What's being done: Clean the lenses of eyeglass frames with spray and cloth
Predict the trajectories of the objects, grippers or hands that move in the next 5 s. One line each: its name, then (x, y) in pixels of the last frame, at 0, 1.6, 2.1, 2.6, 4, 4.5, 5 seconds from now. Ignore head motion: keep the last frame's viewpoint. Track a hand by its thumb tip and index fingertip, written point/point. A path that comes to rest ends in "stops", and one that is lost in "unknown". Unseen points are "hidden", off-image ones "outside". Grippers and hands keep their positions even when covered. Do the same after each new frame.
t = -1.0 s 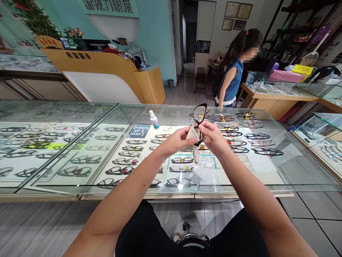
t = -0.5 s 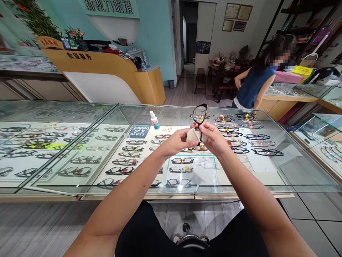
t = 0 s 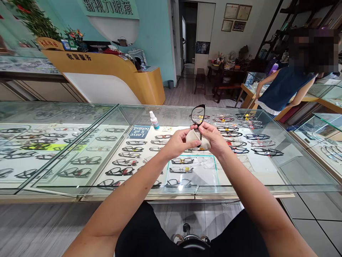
left hand: (204, 147)/(198, 139) (205, 143)/(201, 129) (205, 144)/(201, 132) (205, 141)/(200, 129) (205, 141)/(199, 133) (200, 135)/(198, 138) (202, 133)/(195, 136)

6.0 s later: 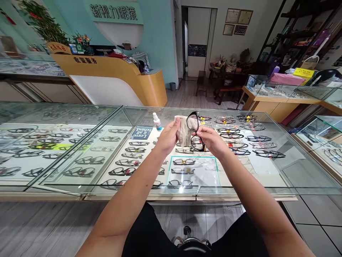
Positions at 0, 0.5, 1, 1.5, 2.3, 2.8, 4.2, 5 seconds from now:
black-framed eyeglasses: (196, 132) (195, 134) (192, 136) (191, 138) (192, 135) (193, 136) (194, 134) (192, 138)
left hand: (180, 117)/(184, 129) (190, 124)/(188, 130) (196, 132)/(187, 130) (187, 121)/(184, 132) (195, 135)/(190, 130) (197, 136)/(190, 132) (190, 127)/(189, 129) (191, 124)/(185, 134)
right hand: (196, 132)/(198, 135) (195, 135)/(196, 137) (191, 138)/(189, 140) (189, 140)/(188, 142) (192, 136)/(192, 140) (193, 137)/(191, 140) (195, 135)/(195, 140) (189, 140)/(188, 143)

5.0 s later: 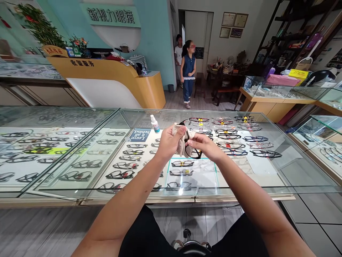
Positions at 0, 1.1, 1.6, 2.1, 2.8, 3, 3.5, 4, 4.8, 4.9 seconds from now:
black-framed eyeglasses: (189, 140) (190, 139) (189, 139) (198, 128) (195, 133) (195, 133) (195, 133) (194, 131) (202, 102) (210, 78)
beige cleaning cloth: (180, 138) (180, 135) (180, 138) (175, 132) (174, 133) (174, 135) (172, 133) (169, 132) (161, 108) (160, 88)
left hand: (187, 125)/(182, 135) (193, 134)/(186, 131) (183, 123)/(184, 133) (172, 116)/(176, 120) (194, 138)/(183, 113) (196, 140)/(187, 118) (194, 138)/(183, 117) (192, 136)/(179, 117) (198, 125)/(168, 90) (206, 113)/(165, 64)
right hand: (187, 142)/(186, 145) (188, 139)/(187, 143) (186, 141)/(186, 144) (198, 127)/(199, 134) (195, 134)/(198, 138) (195, 135)/(198, 139) (203, 127)/(200, 127) (217, 113)/(217, 127) (255, 88)/(228, 93) (295, 63)/(251, 61)

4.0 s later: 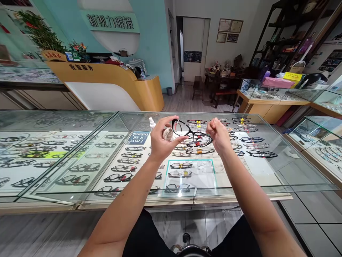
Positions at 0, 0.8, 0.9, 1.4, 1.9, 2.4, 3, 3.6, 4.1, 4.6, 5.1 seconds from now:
black-framed eyeglasses: (192, 133) (198, 105) (204, 83) (204, 86) (201, 84) (205, 82) (207, 73) (206, 71) (204, 71) (204, 73) (205, 78)
beige cleaning cloth: (167, 133) (160, 110) (158, 93) (163, 93) (164, 90) (164, 90) (169, 89) (169, 88) (168, 89) (168, 90) (171, 92)
left hand: (190, 137)/(177, 119) (195, 127)/(166, 94) (201, 115)/(163, 71) (200, 112)/(169, 75) (196, 108)/(171, 76) (195, 105)/(180, 71) (198, 95)/(176, 55) (198, 95)/(175, 58) (196, 89)/(171, 60) (197, 89)/(175, 66) (198, 89)/(179, 71)
right hand: (214, 115)/(214, 129) (246, 91)/(223, 96) (278, 70)/(242, 67) (218, 106)/(228, 67) (216, 102)/(220, 78) (221, 97)/(226, 72) (221, 90)/(231, 64) (221, 90)/(235, 59) (220, 88)/(232, 55) (219, 88)/(230, 63) (219, 89)/(221, 78)

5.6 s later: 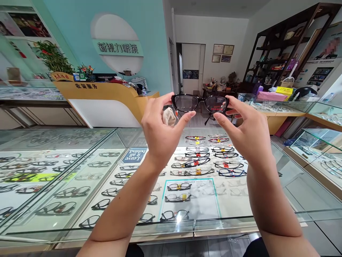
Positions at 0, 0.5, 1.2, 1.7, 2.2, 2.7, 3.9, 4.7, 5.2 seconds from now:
left hand: (196, 113)/(177, 96) (195, 112)/(173, 90) (194, 112)/(166, 92) (192, 111)/(167, 90) (193, 114)/(167, 91) (192, 118)/(166, 91) (193, 118)/(168, 88) (194, 118)/(169, 86) (191, 118)/(168, 85)
right hand: (215, 114)/(218, 100) (214, 112)/(222, 86) (211, 113)/(216, 90) (227, 104)/(220, 90) (228, 101)/(221, 93) (229, 99)/(223, 94) (231, 99)/(223, 95) (229, 100)/(219, 93) (225, 100)/(217, 97)

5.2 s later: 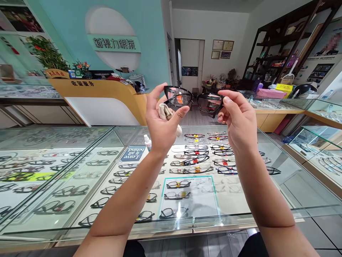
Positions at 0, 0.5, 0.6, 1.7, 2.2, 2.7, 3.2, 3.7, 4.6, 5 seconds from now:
black-framed eyeglasses: (194, 99) (195, 100) (194, 101) (198, 118) (213, 107) (252, 134) (256, 149) (255, 146) (250, 133) (246, 132)
beige cleaning cloth: (167, 114) (165, 115) (165, 115) (173, 119) (172, 114) (187, 138) (183, 150) (179, 149) (178, 158) (178, 168)
left hand: (189, 115)/(164, 81) (187, 112)/(170, 83) (186, 111)/(170, 83) (200, 118)/(192, 103) (196, 111)/(187, 109) (205, 143)/(194, 145) (197, 155)/(179, 158) (191, 154)/(173, 157) (193, 164)/(169, 166) (192, 173)/(166, 175)
right hand: (223, 97)/(216, 94) (222, 99)/(214, 100) (221, 102)/(212, 101) (199, 121)/(199, 125) (211, 105)/(211, 113) (253, 130)/(250, 133) (262, 144)/(264, 148) (257, 139)/(261, 144) (252, 127)/(251, 128) (250, 125)/(248, 128)

